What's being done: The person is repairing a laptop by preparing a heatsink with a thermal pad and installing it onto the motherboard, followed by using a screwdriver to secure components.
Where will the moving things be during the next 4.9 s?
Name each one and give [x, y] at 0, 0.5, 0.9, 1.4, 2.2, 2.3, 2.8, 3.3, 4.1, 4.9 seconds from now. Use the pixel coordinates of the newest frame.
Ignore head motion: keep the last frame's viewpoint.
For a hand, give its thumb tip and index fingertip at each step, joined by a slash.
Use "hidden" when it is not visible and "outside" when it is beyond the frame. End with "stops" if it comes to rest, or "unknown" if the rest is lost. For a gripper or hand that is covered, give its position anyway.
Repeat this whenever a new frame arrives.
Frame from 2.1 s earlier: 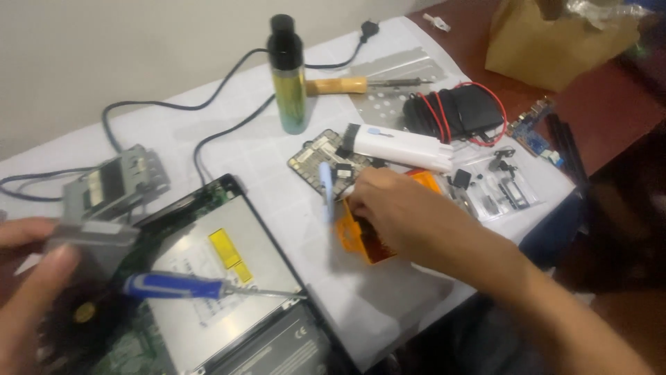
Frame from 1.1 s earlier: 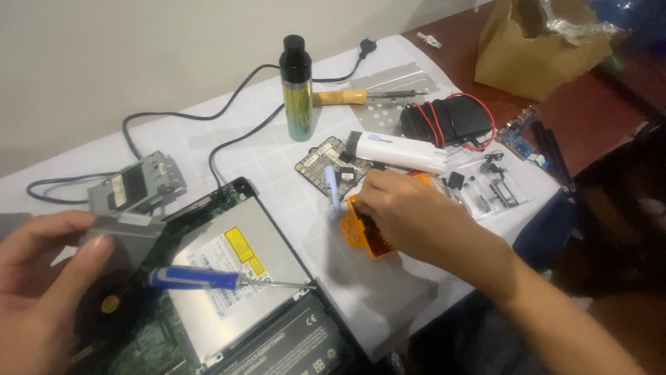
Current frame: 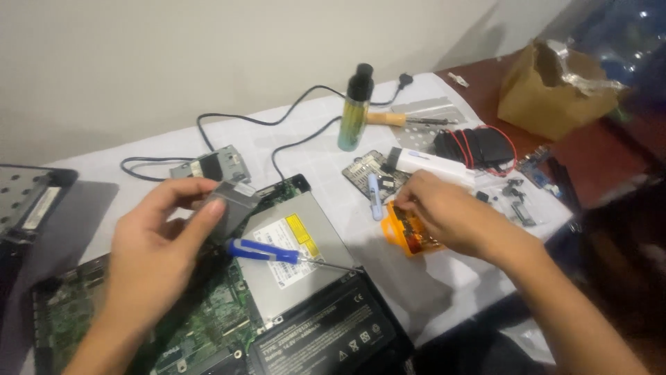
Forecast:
silver finned heatsink: [233, 208] [222, 215] [197, 219] [199, 217] [205, 195] [206, 195] [211, 196] [201, 198] [195, 212] [194, 216]
left hand: [219, 206]/[218, 189] [230, 220]/[233, 197] [206, 213]/[212, 197] [210, 212]/[215, 194] [210, 208]/[199, 186] [210, 210]/[198, 187] [210, 208]/[198, 187] [209, 207]/[197, 184] [200, 210]/[201, 190] [201, 207]/[207, 195]
right hand: [410, 200]/[408, 215] [330, 197]/[327, 209] [243, 203]/[249, 234] [239, 198]/[243, 226] [276, 216]/[277, 224] [287, 223]/[289, 223] [283, 226]/[282, 219] [225, 200]/[217, 191] [222, 198]/[242, 174] [218, 198]/[225, 193]

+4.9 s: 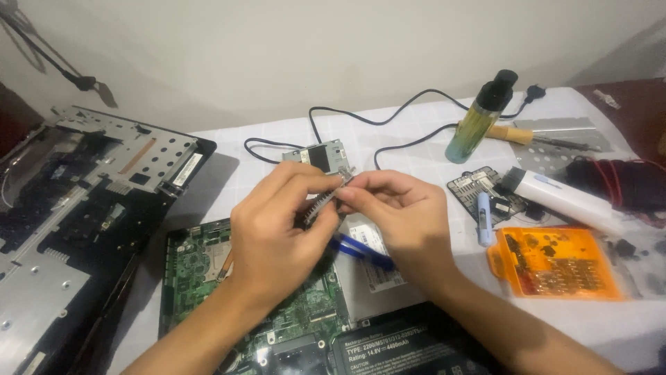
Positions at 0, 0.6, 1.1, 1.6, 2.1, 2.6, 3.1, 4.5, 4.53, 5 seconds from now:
silver finned heatsink: [323, 202] [320, 202] [321, 208] [315, 212] [333, 202] [334, 200] [339, 190] [316, 206] [316, 206] [321, 210]
left hand: [329, 195]/[339, 185] [323, 193]/[337, 183] [328, 187]/[334, 189] [318, 187]/[328, 193] [333, 194]/[335, 194] [328, 194]/[334, 198] [323, 189]/[334, 181] [315, 190]/[329, 191] [314, 191]/[328, 191] [326, 200]/[331, 190]
right hand: [340, 189]/[346, 185] [350, 188]/[341, 187] [344, 193]/[345, 216] [347, 193]/[339, 217] [341, 207]/[333, 209] [345, 203]/[339, 215] [346, 202]/[338, 212] [346, 206]/[340, 204] [346, 206]/[342, 202] [356, 194]/[349, 192]

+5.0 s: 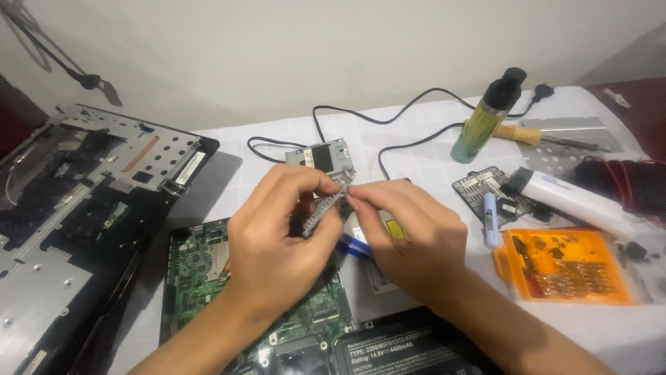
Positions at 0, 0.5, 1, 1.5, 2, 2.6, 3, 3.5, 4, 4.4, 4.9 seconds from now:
silver finned heatsink: [323, 209] [323, 212] [337, 213] [324, 207] [347, 214] [361, 201] [356, 214] [353, 222] [352, 234] [355, 225] [352, 222]
left hand: [328, 200]/[333, 189] [325, 197]/[333, 189] [342, 204]/[350, 202] [333, 200]/[336, 190] [346, 210]/[340, 185] [345, 187]/[337, 174] [337, 193]/[338, 192] [340, 195]/[340, 187] [362, 220]/[361, 211] [346, 201]/[351, 198] [341, 202]/[342, 187]
right hand: [359, 194]/[352, 191] [357, 201]/[346, 205] [361, 216]/[381, 229] [349, 201]/[348, 224] [358, 199]/[354, 149] [359, 201]/[342, 182] [355, 205]/[340, 187] [344, 214]/[333, 200] [352, 224]/[336, 211] [349, 215]/[336, 198] [344, 212]/[344, 201]

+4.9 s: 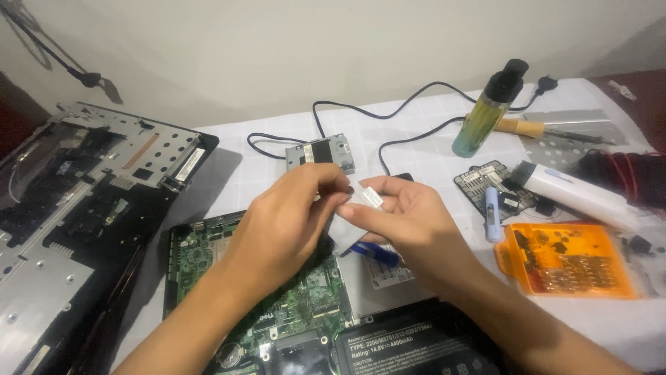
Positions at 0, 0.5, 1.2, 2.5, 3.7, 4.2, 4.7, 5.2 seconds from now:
silver finned heatsink: [352, 220] [349, 224] [349, 237] [368, 275] [336, 210] [378, 225] [337, 214] [342, 220]
left hand: [340, 200]/[341, 185] [339, 199]/[340, 185] [338, 228]/[354, 206] [367, 227]/[396, 243] [322, 182]/[305, 167] [322, 214]/[327, 231] [325, 186]/[305, 172] [326, 193]/[316, 170]
right hand: [343, 210]/[343, 198] [341, 215]/[334, 197] [344, 230]/[336, 206] [376, 258]/[365, 257] [341, 226]/[341, 190] [384, 181]/[357, 217] [333, 252]/[342, 182] [346, 261]/[348, 193]

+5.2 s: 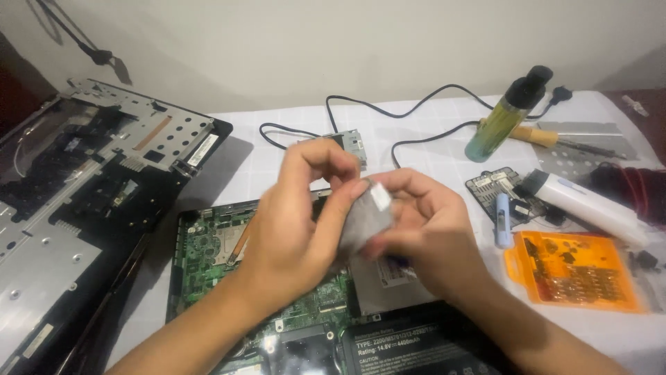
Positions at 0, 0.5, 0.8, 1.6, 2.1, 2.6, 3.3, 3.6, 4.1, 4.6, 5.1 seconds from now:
silver finned heatsink: [365, 216] [402, 216] [403, 213] [408, 169] [437, 145] [405, 178] [403, 177] [404, 175] [407, 172] [416, 163] [422, 176]
blue-handled screwdriver: [398, 255] [398, 255] [398, 255] [398, 255] [353, 134] [292, 159] [301, 156] [305, 155] [307, 151] [313, 143] [325, 144]
left hand: [355, 186]/[346, 162] [364, 199]/[364, 187] [365, 196]/[366, 182] [382, 232]/[358, 202] [316, 157]/[312, 128] [249, 158]/[235, 140] [262, 149]/[258, 134] [266, 145]/[261, 135] [264, 139]/[266, 134] [277, 128]/[274, 135] [300, 161]/[287, 128]
right hand: [364, 257]/[368, 189] [430, 170]/[365, 196] [439, 178]/[364, 202] [410, 161]/[382, 131] [451, 147]/[424, 100] [418, 200]/[407, 147] [413, 201]/[417, 164] [412, 198]/[421, 165] [414, 198]/[424, 162] [406, 190]/[409, 132] [439, 178]/[412, 106]

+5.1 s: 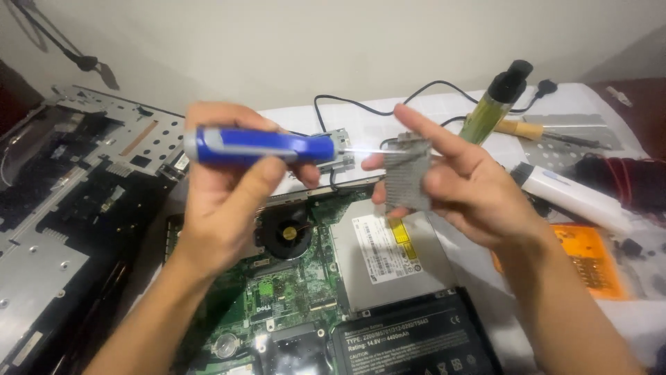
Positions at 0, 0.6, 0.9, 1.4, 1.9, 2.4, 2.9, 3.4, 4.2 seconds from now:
silver finned heatsink: [407, 175] [407, 152] [400, 161] [346, 216] [223, 279] [213, 305] [212, 317] [213, 318] [221, 317]
blue-handled screwdriver: [307, 147] [278, 124] [307, 165] [329, 277] stops
left hand: [282, 164]/[267, 132] [242, 111]/[246, 114] [301, 153]/[302, 159] [296, 241]/[311, 232] [220, 329]/[208, 249] [234, 336]/[190, 277] [204, 361]/[210, 289] [201, 366]/[223, 309] outside/[229, 300]
right hand: [424, 177]/[395, 106] [420, 153]/[385, 129] [411, 155]/[398, 142] [349, 208]/[331, 197] [210, 270]/[211, 234] [220, 274]/[204, 247] [212, 279]/[198, 242] [260, 247]/[253, 235] [273, 251]/[266, 240]

